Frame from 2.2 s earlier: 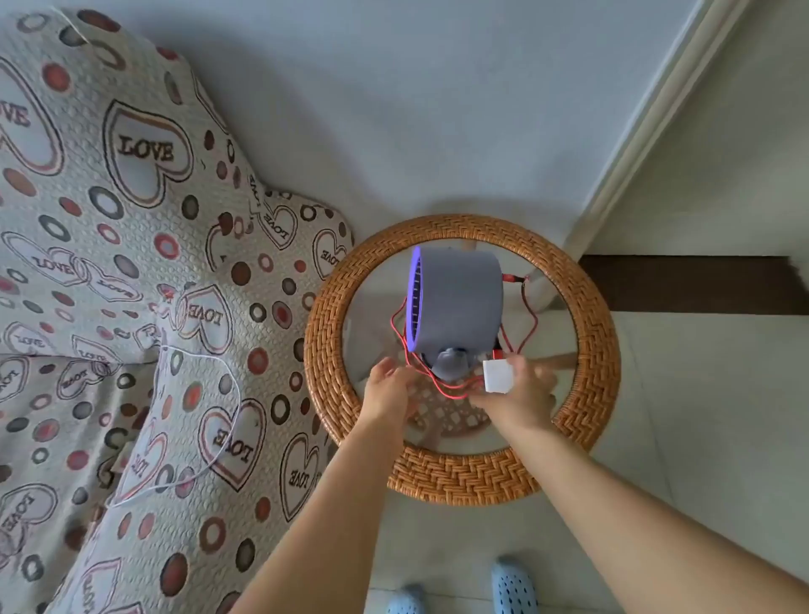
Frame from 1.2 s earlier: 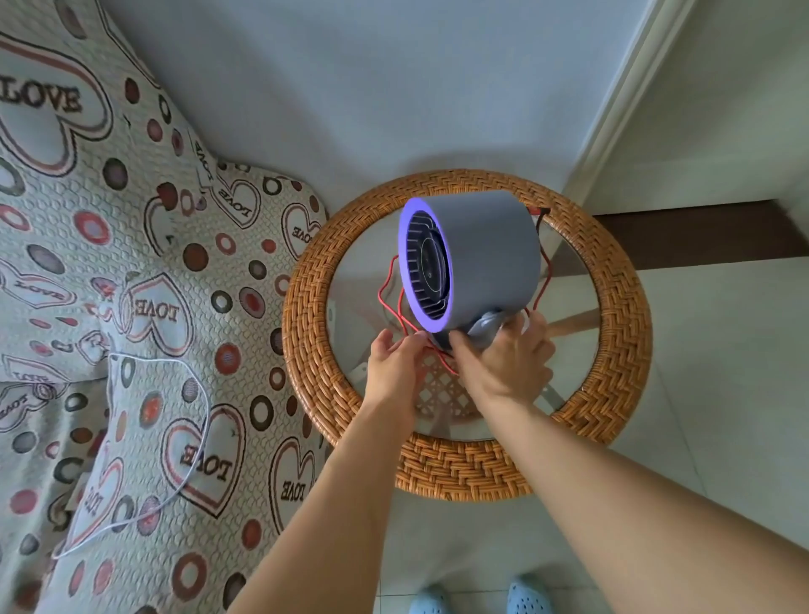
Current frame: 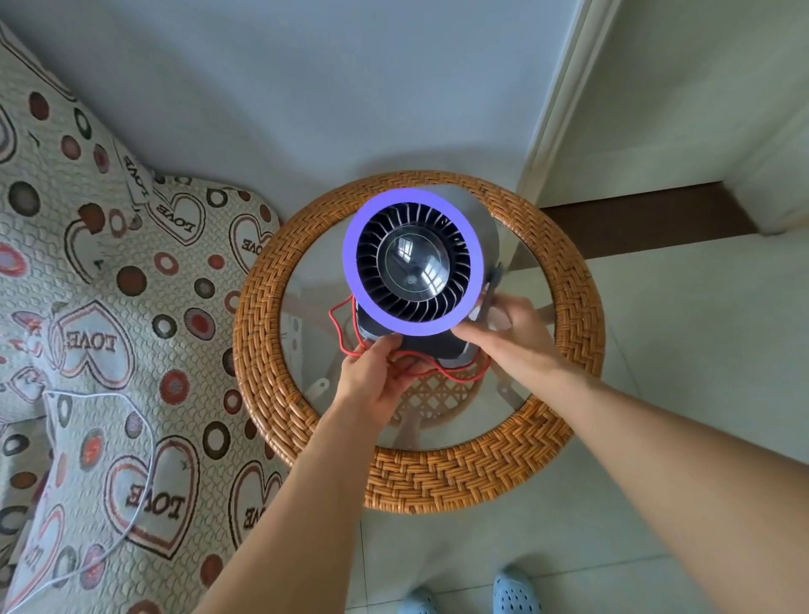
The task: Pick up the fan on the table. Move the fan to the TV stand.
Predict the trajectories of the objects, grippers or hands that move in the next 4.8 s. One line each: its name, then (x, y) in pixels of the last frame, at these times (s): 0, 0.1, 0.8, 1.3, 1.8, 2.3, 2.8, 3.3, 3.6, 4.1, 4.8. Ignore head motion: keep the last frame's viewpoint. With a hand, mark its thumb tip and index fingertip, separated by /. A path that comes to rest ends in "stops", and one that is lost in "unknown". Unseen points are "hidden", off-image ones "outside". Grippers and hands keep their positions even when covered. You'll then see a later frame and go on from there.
gray and purple desk fan: (420, 266) (412, 260) (400, 148) outside hidden hidden hidden hidden hidden hidden hidden
red USB cable: (430, 362) (429, 361) (422, 300) (416, 224) hidden hidden hidden hidden hidden hidden hidden
left hand: (401, 341)/(409, 337) (402, 339)/(410, 335) (396, 272)/(398, 262) (370, 176)/(370, 163) unknown
right hand: (449, 326)/(461, 329) (448, 331)/(466, 314) (460, 250)/(481, 215) (494, 156)/(540, 49) unknown

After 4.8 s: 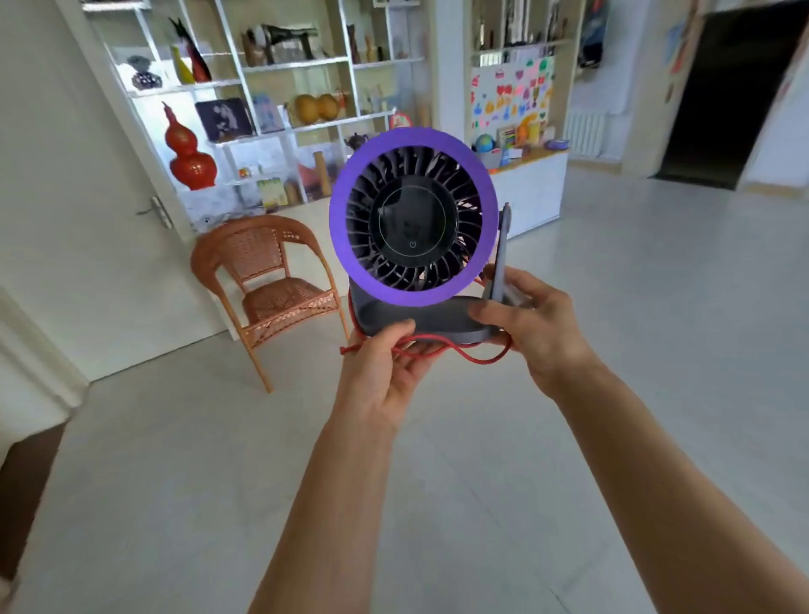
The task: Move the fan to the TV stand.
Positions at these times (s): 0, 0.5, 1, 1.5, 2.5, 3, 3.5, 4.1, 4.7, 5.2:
gray and purple desk fan: (416, 228) (660, 174) outside outside outside outside outside outside outside outside
red USB cable: (440, 339) (660, 267) outside outside outside outside outside outside outside outside
left hand: (418, 329)/(418, 318) (641, 259)/(643, 249) (807, 215)/(808, 202) outside outside outside outside outside outside outside
right hand: (468, 313)/(477, 276) (697, 248)/(711, 220) outside outside outside outside outside outside outside outside

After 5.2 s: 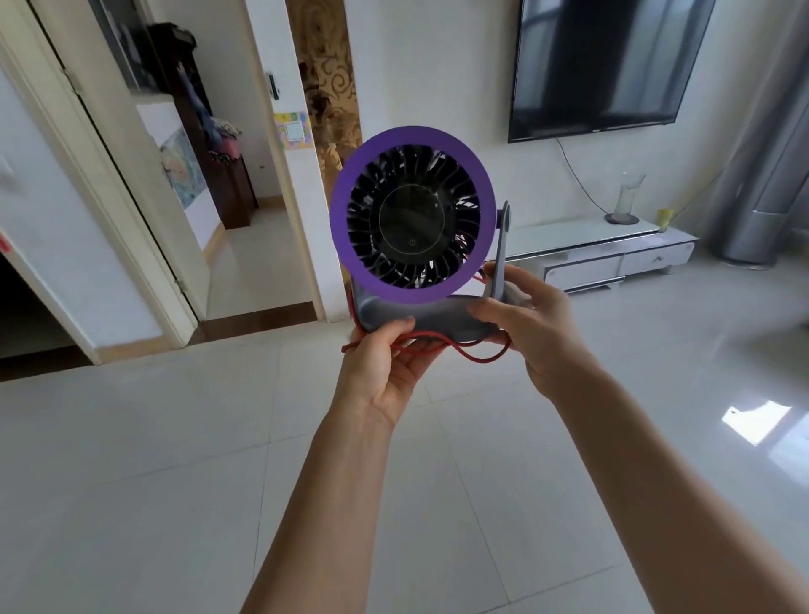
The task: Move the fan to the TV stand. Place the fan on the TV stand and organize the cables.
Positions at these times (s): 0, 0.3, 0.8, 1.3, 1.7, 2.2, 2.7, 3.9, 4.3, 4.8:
gray and purple desk fan: (415, 227) (424, 205) (442, 159) (431, 144) (427, 128) (438, 127) (446, 134) (432, 194) (434, 220) (435, 237)
white power adapter: (514, 295) (494, 253) (492, 190) (468, 168) (456, 150) (465, 144) (473, 143) (451, 197) (452, 223) (453, 238)
red USB cable: (437, 335) (439, 285) (455, 214) (441, 185) (433, 164) (445, 157) (457, 157) (440, 208) (443, 232) (444, 249)
left hand: (416, 323)/(414, 309) (423, 274)/(421, 266) (443, 206)/(441, 203) (433, 180)/(433, 176) (426, 160)/(424, 155) (439, 153)/(437, 150) (451, 155)/(451, 152) (436, 206)/(430, 204) (438, 230)/(433, 227) (441, 247)/(435, 245)
right hand: (469, 310)/(474, 275) (462, 264)/(466, 239) (468, 198)/(472, 182) (451, 173)/(454, 161) (441, 153)/(446, 144) (451, 148)/(455, 140) (465, 150)/(462, 139) (444, 202)/(443, 196) (446, 228)/(444, 222) (447, 244)/(445, 236)

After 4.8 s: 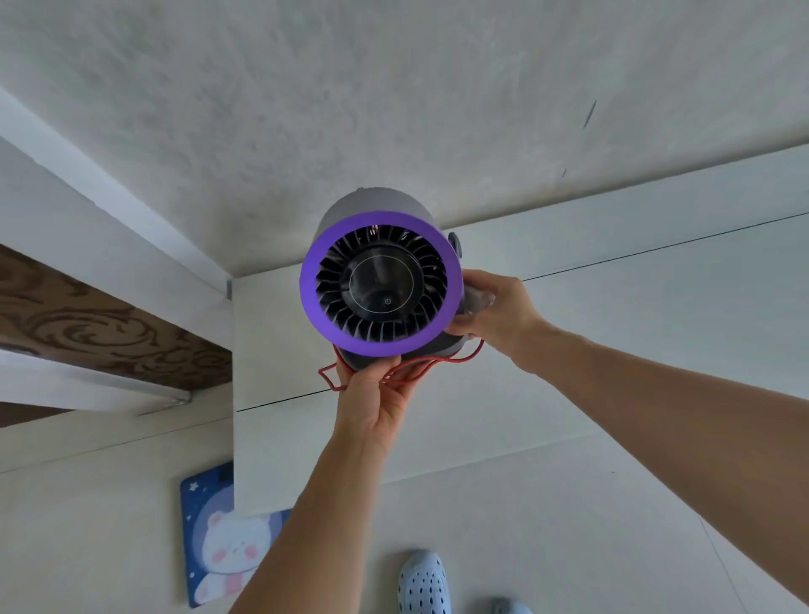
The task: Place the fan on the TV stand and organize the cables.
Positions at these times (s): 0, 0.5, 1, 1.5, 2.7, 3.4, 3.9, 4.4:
gray and purple desk fan: (382, 279) (396, 294) (405, 299) (397, 297) (419, 339) (418, 356) (419, 366) (420, 369)
white power adapter: (477, 299) (486, 319) (497, 314) (493, 313) (493, 302) (486, 309) stops
red USB cable: (423, 361) (431, 378) (439, 385) (438, 384) (386, 252) (376, 271) (377, 278) (372, 280)
left hand: (407, 358)/(386, 319) (416, 372)/(391, 333) (427, 372)/(405, 340) (423, 370)/(408, 344) (416, 410)/(397, 393) (385, 434)/(403, 447) (402, 468)/(331, 354) (373, 472)/(351, 339)
right hand: (445, 334)/(435, 282) (457, 347)/(447, 308) (457, 338)/(512, 286) (471, 349)/(464, 380) (484, 361)/(485, 343) (487, 363)/(487, 363) (487, 369)/(491, 368) (483, 406)/(476, 407)

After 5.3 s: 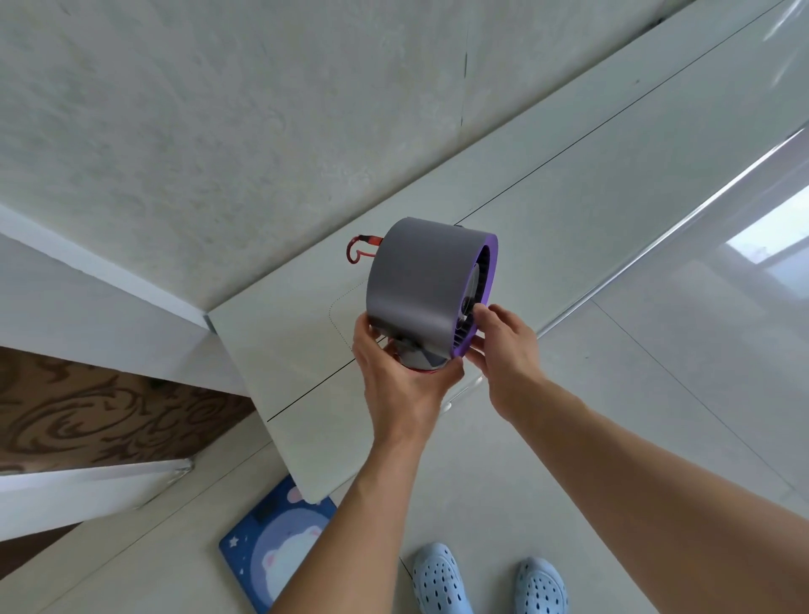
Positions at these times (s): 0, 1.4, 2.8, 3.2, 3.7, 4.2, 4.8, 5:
red USB cable: (355, 247) (359, 247) (359, 247) (359, 247) (359, 247) (379, 236) (396, 225) (398, 222)
left hand: (475, 360)/(383, 307) (467, 325)/(373, 253) (458, 313)/(376, 260) (348, 281)/(354, 289) (322, 246)/(337, 260) (362, 219)/(362, 241) (378, 236)/(382, 230) (382, 227)/(385, 222)
right hand: (472, 310)/(478, 307) (447, 394)/(439, 352) (460, 385)/(457, 350) (495, 367)/(487, 345) (529, 273)/(517, 276) (495, 212)/(492, 215) (430, 220)/(448, 235) (441, 225)/(451, 229)

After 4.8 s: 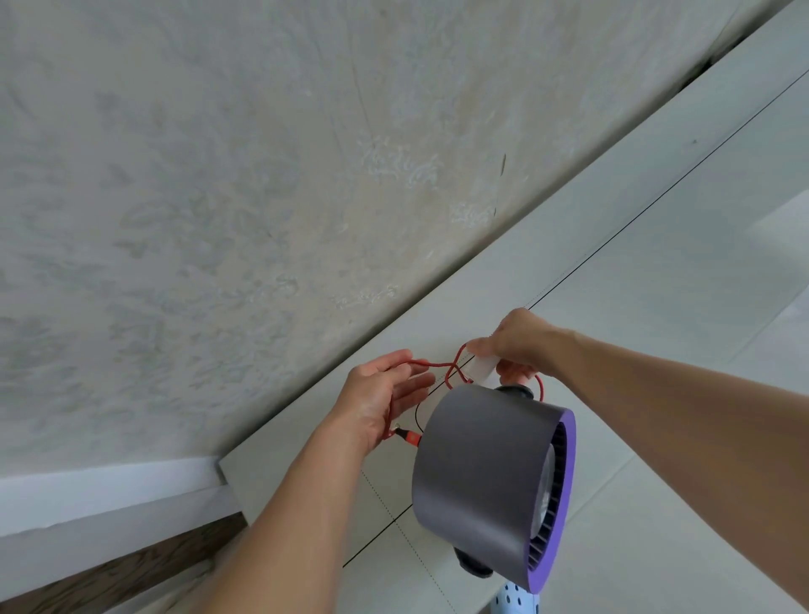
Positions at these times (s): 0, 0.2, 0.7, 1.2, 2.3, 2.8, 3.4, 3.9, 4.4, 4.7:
white power adapter: (482, 367) (488, 364) (475, 330) (463, 358) (435, 383) (435, 390) (406, 424) (345, 434) (313, 560) outside
red USB cable: (432, 365) (435, 361) (446, 375) (418, 362) (400, 447) (403, 456) (385, 479) (395, 572) outside outside
left hand: (410, 374)/(413, 358) (415, 365)/(416, 350) (433, 366)/(431, 360) (403, 367)/(420, 377) (404, 423)/(424, 405) (426, 400)/(425, 388) (387, 427)/(403, 442) (334, 441)/(347, 433) (336, 543)/(341, 497) outside
right hand: (470, 348)/(491, 358) (483, 352)/(493, 350) (484, 327)/(479, 306) (468, 351)/(461, 331) (463, 374)/(456, 363) (454, 383)/(455, 374) (455, 366)/(451, 360) (440, 359)/(434, 354) (266, 515)/(313, 452) outside/(381, 576)

